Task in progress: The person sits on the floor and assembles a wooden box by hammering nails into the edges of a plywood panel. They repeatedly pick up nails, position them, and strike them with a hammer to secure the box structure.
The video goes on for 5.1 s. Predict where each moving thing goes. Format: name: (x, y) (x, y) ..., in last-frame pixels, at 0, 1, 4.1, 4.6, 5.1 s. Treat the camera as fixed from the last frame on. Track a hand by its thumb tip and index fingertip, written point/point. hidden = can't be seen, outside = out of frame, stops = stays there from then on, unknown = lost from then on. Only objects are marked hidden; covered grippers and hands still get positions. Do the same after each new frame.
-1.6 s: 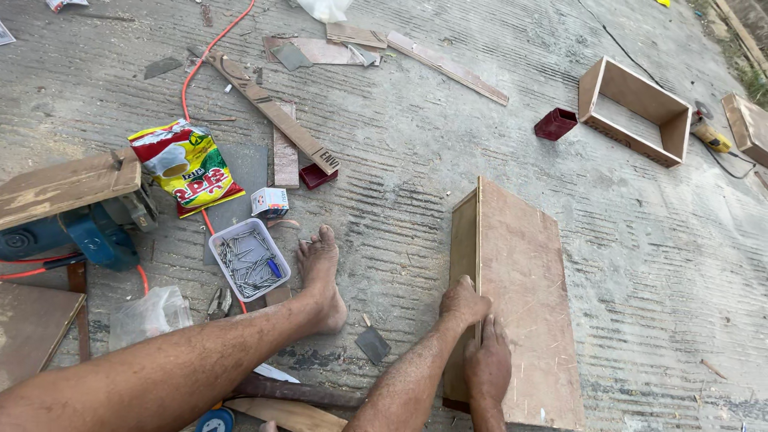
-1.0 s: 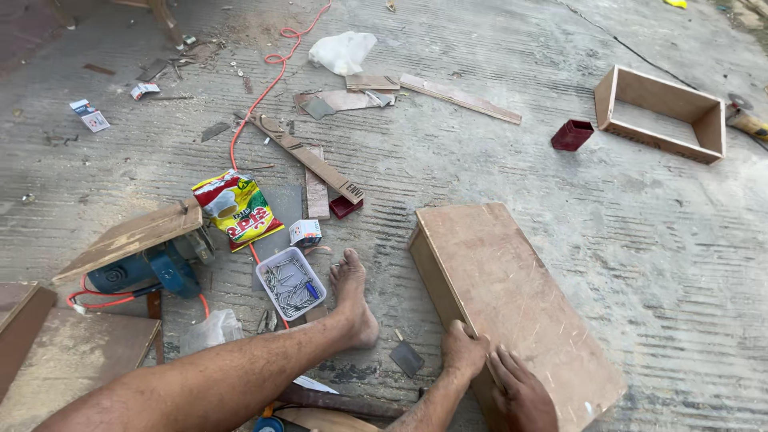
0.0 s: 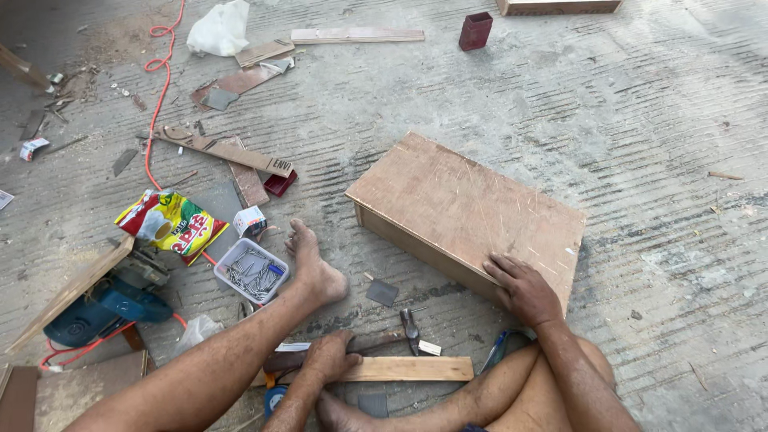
wooden-handled hammer: (360, 343) (362, 310) (342, 371) stops
right hand: (499, 288)/(486, 261) (449, 333)/(449, 322) (385, 377)/(395, 347) (400, 366)/(407, 333) (370, 339)/(375, 309)

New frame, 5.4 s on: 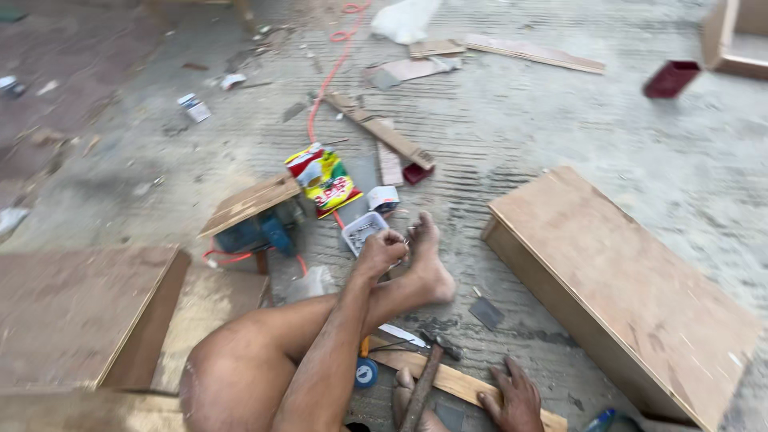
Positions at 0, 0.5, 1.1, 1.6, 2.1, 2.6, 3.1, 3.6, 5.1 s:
wooden-handled hammer: (422, 386) (422, 386) (422, 386) (422, 386) hidden hidden hidden hidden (437, 373)
handful of nails: (401, 254) (487, 356) hidden hidden hidden hidden hidden hidden (500, 344)
left hand: (411, 245)/(409, 242) (490, 362)/(491, 354) (456, 293)/(453, 289) (420, 211)/(412, 232) (393, 234)/(381, 225) (380, 242)/(376, 238) (413, 238)/(407, 230) (416, 200)/(407, 197) (453, 224)/(429, 240)
right hand: (480, 391)/(494, 358) (490, 395)/(500, 369) (487, 386)/(495, 366) (491, 372)/(496, 360) (418, 213)/(396, 218) (431, 207)/(413, 209) (428, 196)/(415, 199) (429, 191)/(421, 194) (681, 398)/(679, 392)

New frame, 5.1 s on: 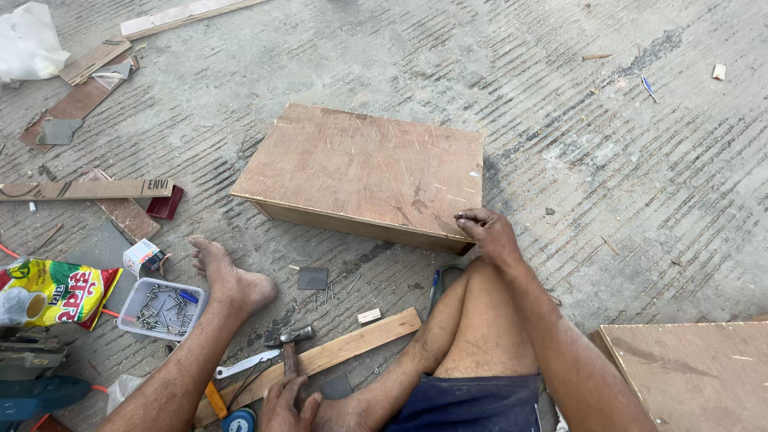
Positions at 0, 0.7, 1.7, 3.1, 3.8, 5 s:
wooden-handled hammer: (292, 367) (290, 383) (391, 294) (395, 270) (398, 251) (352, 202)
single steel nail: (457, 217) (454, 226) (447, 226) (442, 232) hidden hidden
left hand: (189, 240)/(201, 263) (191, 238)/(202, 265) (198, 241)/(207, 266) (419, 302)/(417, 271) (401, 272)/(394, 265) (385, 273)/(389, 266)
right hand: (458, 226)/(457, 222) (458, 229)/(457, 225) (454, 230)/(453, 224) (464, 219)/(474, 205) stops

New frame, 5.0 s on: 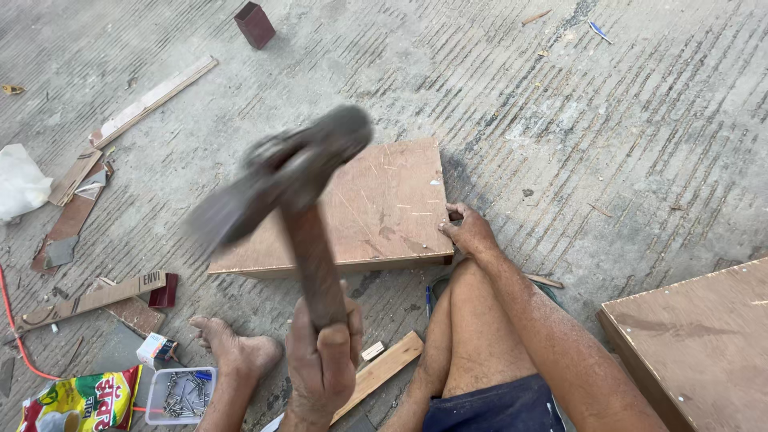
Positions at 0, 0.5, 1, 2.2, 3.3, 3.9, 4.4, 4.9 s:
plywood box with flat panel: (348, 210) (330, 210) (336, 209) (334, 211) (329, 219) stops
wooden-handled hammer: (312, 252) (349, 265) (366, 319) (396, 316) outside outside outside outside
left hand: (344, 323)/(354, 310) (365, 313)/(362, 310) (360, 358)/(360, 353) (360, 329)/(353, 324) (169, 331)/(191, 340) stops
right hand: (437, 225)/(446, 206) (438, 224)/(448, 207) (432, 226)/(448, 203) (441, 225)/(447, 202) (331, 333)/(333, 326) (362, 337)/(358, 327) (345, 357)/(346, 353) (337, 360)/(339, 360)

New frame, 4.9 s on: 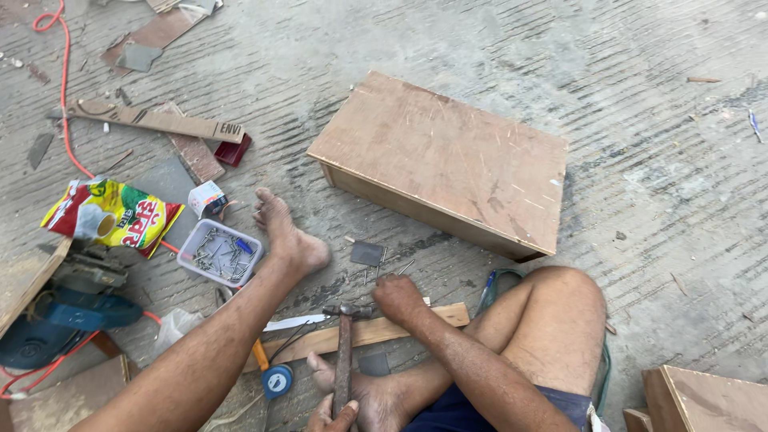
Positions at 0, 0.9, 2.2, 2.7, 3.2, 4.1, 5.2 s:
wooden-handled hammer: (343, 366) (341, 359) (342, 364) (341, 362) (347, 353) (425, 263) (433, 270)
single steel nail: hidden hidden (462, 221) (475, 208) (473, 207) (468, 210) (464, 218)
left hand: (256, 191)/(255, 211) (259, 189)/(259, 212) (260, 191)/(259, 212) (262, 191)/(260, 213) (263, 188)/(262, 213) (270, 190)/(266, 215) (432, 266)/(423, 272)
right hand: (380, 296)/(380, 296) (379, 296)/(380, 297) (465, 233)/(464, 229) (478, 210)/(480, 206) (476, 212)/(478, 207) (473, 214)/(475, 212) (473, 231)/(487, 204)

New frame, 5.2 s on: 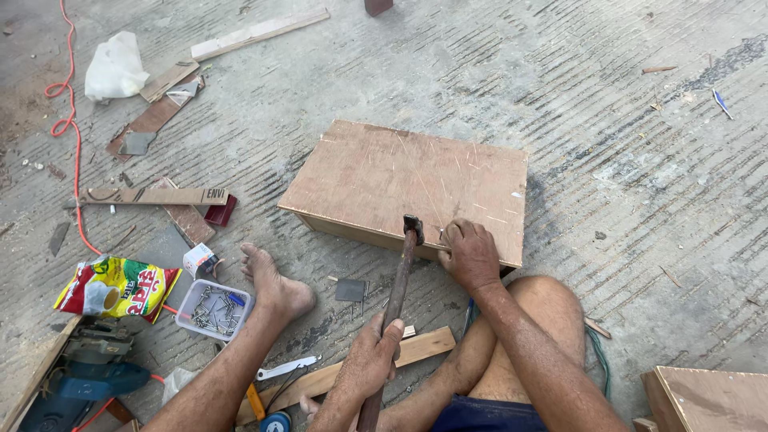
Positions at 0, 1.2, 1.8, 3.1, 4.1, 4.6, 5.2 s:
wooden-handled hammer: (395, 300) (402, 260) (369, 199) (406, 240) (385, 299) (375, 326) (364, 355)
left hand: (389, 298)/(389, 303) (385, 303)/(379, 302) (367, 293)/(377, 286) (389, 292)/(383, 299) (345, 302)/(340, 300) unknown
right hand: (445, 254)/(453, 227) (454, 258)/(469, 220) (453, 260)/(469, 221) (457, 257)/(468, 219) (451, 261)/(452, 225) (455, 259)/(458, 220) (448, 251)/(441, 232)

